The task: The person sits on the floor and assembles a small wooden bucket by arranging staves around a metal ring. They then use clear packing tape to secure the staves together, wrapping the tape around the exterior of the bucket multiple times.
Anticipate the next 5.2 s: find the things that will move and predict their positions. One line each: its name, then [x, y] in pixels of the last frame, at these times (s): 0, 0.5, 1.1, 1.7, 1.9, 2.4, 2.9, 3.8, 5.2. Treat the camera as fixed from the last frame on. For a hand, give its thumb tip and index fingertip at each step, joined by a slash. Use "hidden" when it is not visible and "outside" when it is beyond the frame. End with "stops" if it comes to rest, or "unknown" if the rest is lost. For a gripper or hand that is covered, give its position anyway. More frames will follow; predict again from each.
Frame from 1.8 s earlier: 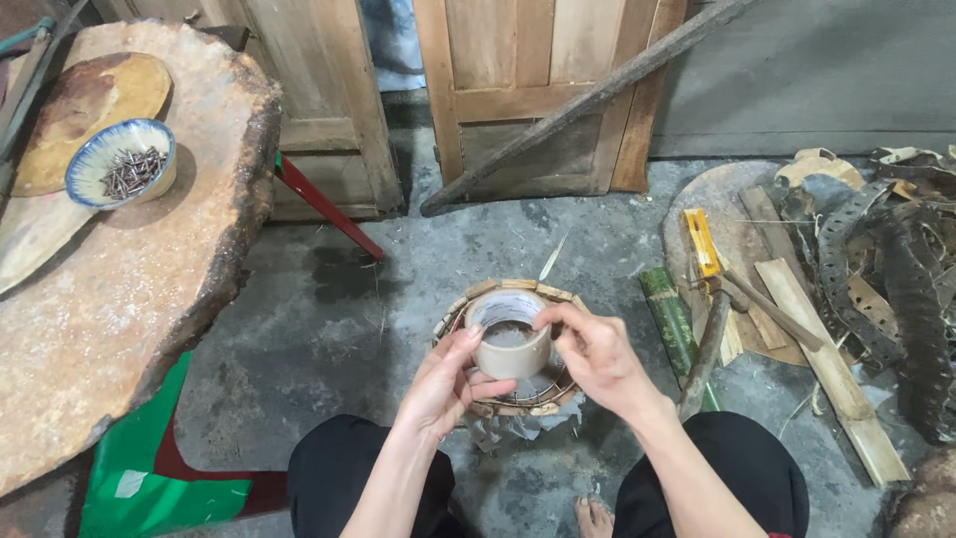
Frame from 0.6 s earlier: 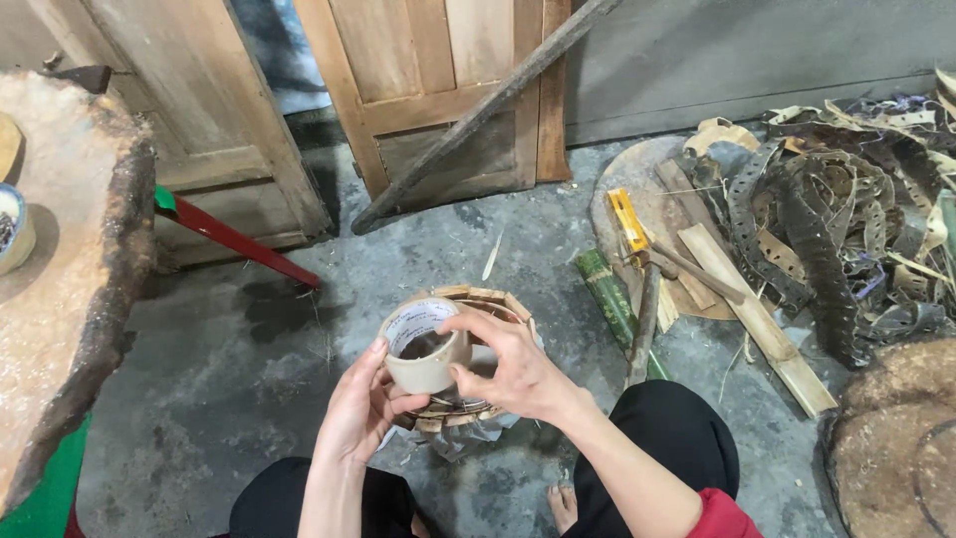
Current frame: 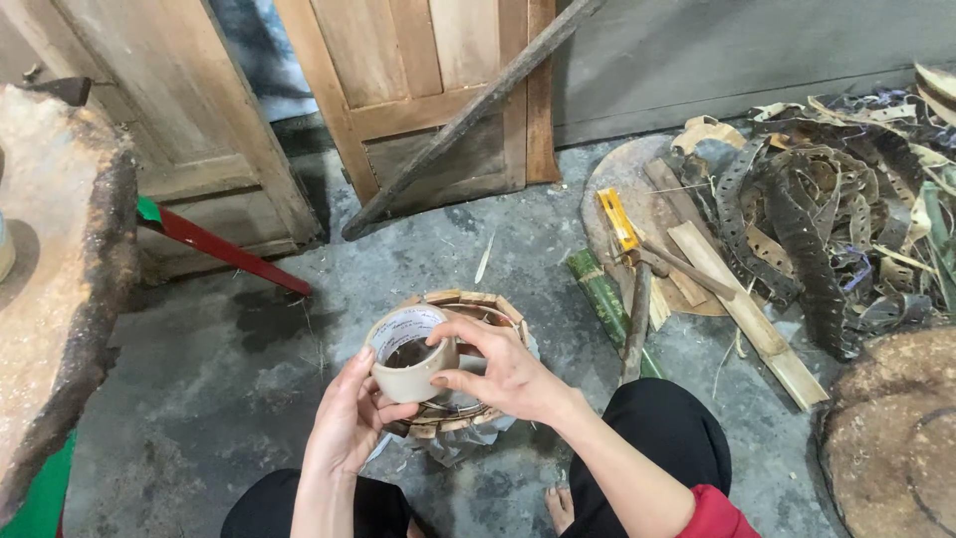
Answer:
roll of clear packing tape: [412, 353] [414, 353] [403, 355] [409, 347] [396, 336] [412, 328] [426, 355] [411, 365] [410, 378]
left hand: [370, 353]/[392, 345] [374, 351]/[389, 348] [364, 351]/[380, 347] [366, 347]/[382, 341] [365, 347]/[370, 342] [385, 354]/[388, 341] [377, 351]/[372, 331] [425, 377]/[410, 385] [414, 378]/[412, 387]
right hand: [432, 380]/[431, 347] [446, 383]/[444, 354] [452, 382]/[432, 354] [442, 374]/[425, 323] [440, 354]/[452, 314] [462, 341]/[464, 338] [466, 356]/[471, 354] [449, 377]/[442, 347] [432, 383]/[423, 337]

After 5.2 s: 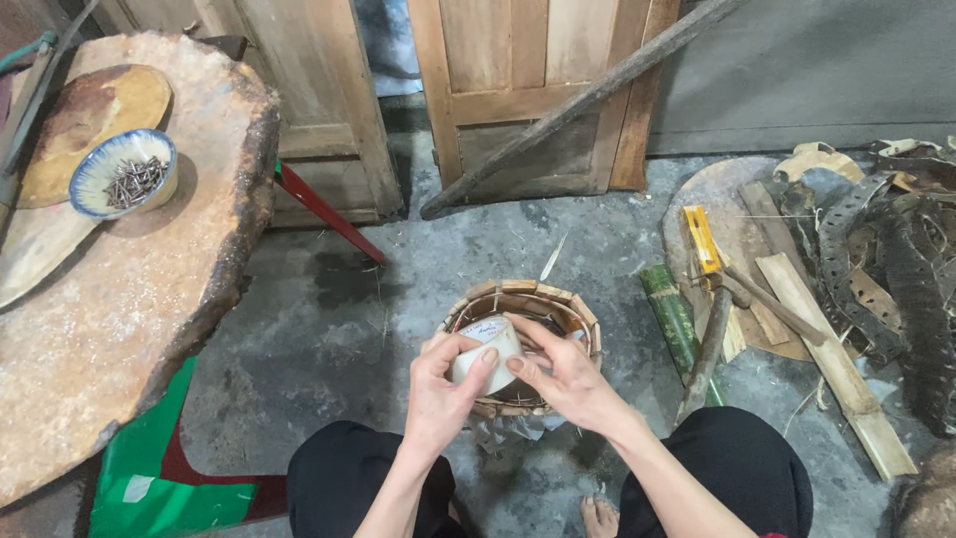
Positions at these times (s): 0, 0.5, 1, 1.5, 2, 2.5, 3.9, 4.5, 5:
left hand: [492, 355]/[487, 363] [497, 350]/[483, 357] [496, 359]/[488, 352] [497, 359]/[490, 375] [490, 349]/[465, 380] [492, 347]/[468, 384] [486, 349]/[458, 382] stops
right hand: [509, 363]/[502, 319] [516, 348]/[522, 312] [526, 337]/[526, 333] [516, 348]/[512, 351] [512, 359]/[511, 334] [513, 363]/[511, 352] [520, 359]/[514, 351] stops

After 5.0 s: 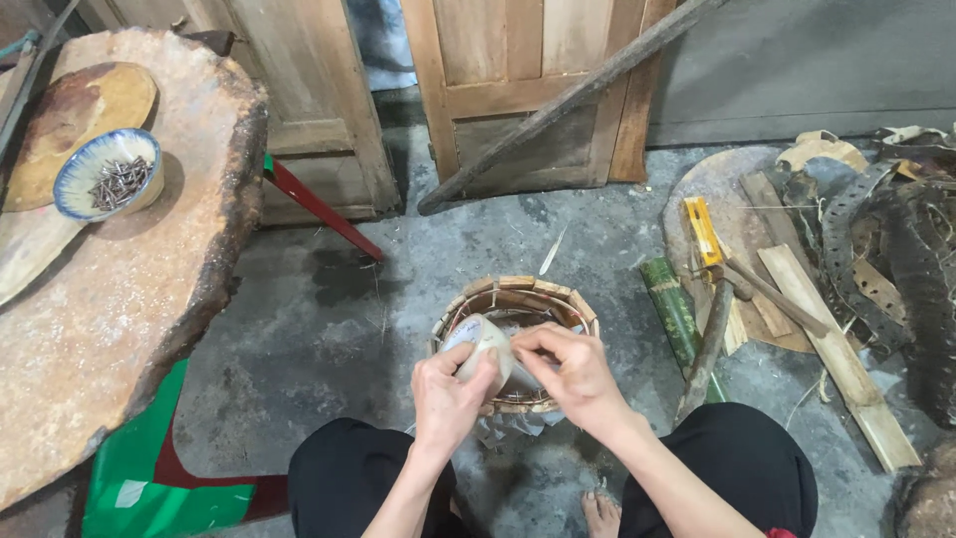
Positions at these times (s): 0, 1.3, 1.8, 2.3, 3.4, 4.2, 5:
roll of clear packing tape: [478, 351] [476, 340] [480, 344] [477, 342] [497, 366] [500, 349] [499, 352]
left hand: [489, 356]/[458, 386] [491, 348]/[470, 387] [495, 352]/[465, 388] [495, 348]/[472, 386] [509, 363]/[481, 385] [512, 362]/[494, 376] [505, 346]/[491, 375]
right hand: [516, 355]/[511, 352] [518, 357]/[516, 356] [528, 356]/[525, 350] [517, 355]/[520, 351] [530, 360]/[530, 363] [527, 352]/[527, 349] [520, 356]/[520, 346]

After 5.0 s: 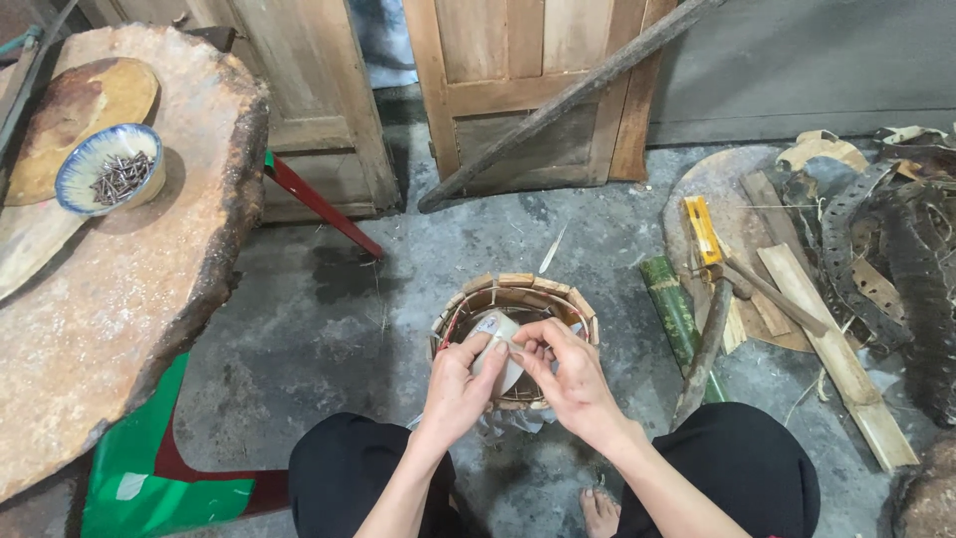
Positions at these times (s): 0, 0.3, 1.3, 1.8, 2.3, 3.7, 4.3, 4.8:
roll of clear packing tape: [494, 350] [497, 349] [495, 372] [488, 378] [481, 376] outside outside outside
left hand: [501, 344]/[487, 373] [503, 345]/[485, 376] [495, 362]/[472, 380] [491, 368]/[465, 386] [485, 365]/[465, 388] outside outside/[544, 493] outside
right hand: [516, 354]/[516, 344] [523, 348]/[523, 349] [519, 357]/[519, 361] [521, 365]/[520, 369] [528, 359]/[526, 361] [615, 518]/[612, 510] [598, 513]/[602, 515] [611, 507]/[609, 504]

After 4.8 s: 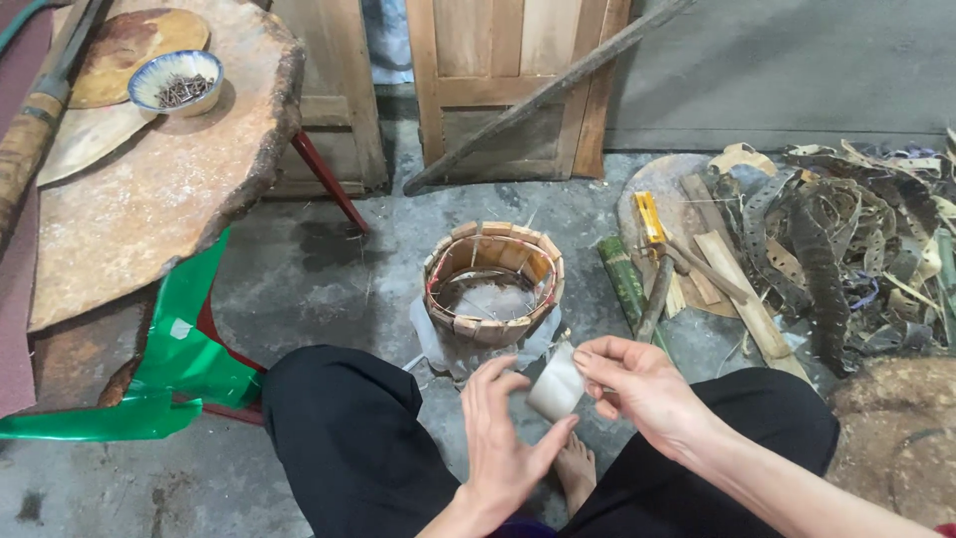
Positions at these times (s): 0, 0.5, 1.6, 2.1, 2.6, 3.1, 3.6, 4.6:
roll of clear packing tape: [556, 389] [554, 390] [533, 453] [552, 442] [575, 381] [579, 366] [577, 361] [569, 345]
wooden stave bucket: [493, 288] [493, 288] [493, 288] [493, 288] [493, 288] [487, 285] [483, 270] [476, 224]
left hand: [576, 416]/[526, 386] [572, 370]/[561, 368] [574, 401]/[571, 409] [565, 432]/[573, 404] [508, 361]/[512, 295] [509, 347]/[512, 309] [505, 313]/[511, 289] [471, 210]/[470, 206]
right hand: [575, 359]/[574, 362] [576, 356]/[576, 364] [570, 404]/[552, 372] [575, 404]/[577, 405] [586, 390]/[594, 392] [586, 375]/[596, 380] [585, 360]/[592, 365] [577, 352]/[586, 358]

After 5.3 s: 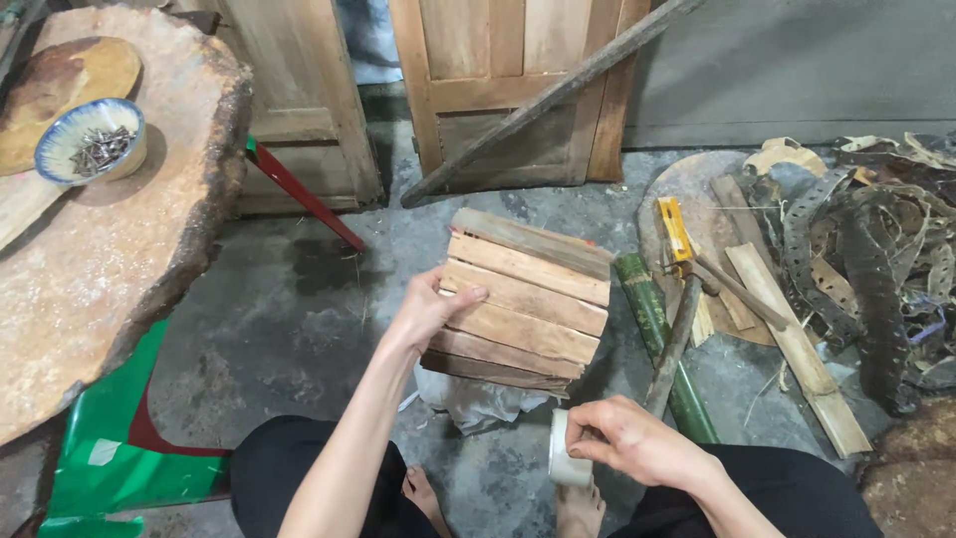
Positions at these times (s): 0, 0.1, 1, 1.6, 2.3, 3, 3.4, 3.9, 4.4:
roll of clear packing tape: [569, 447] [570, 447] [471, 458] [432, 420] [443, 402] stops
wooden stave bucket: [517, 303] [512, 306] [504, 335] stops
left hand: [485, 293]/[478, 278] [485, 300]/[478, 285] [414, 277]/[473, 305] [402, 271]/[471, 298] [402, 272]/[461, 290] [431, 290]/[452, 299] [431, 291]/[443, 305] [451, 330]/[459, 296] [454, 334]/[459, 300]
right hand: [570, 451]/[577, 457] [570, 449]/[579, 457] [464, 439]/[471, 442] [432, 357]/[433, 361] [439, 317]/[434, 318] [442, 310]/[437, 311] [441, 307]/[434, 309] [445, 310]/[439, 313] [445, 307]/[440, 302]

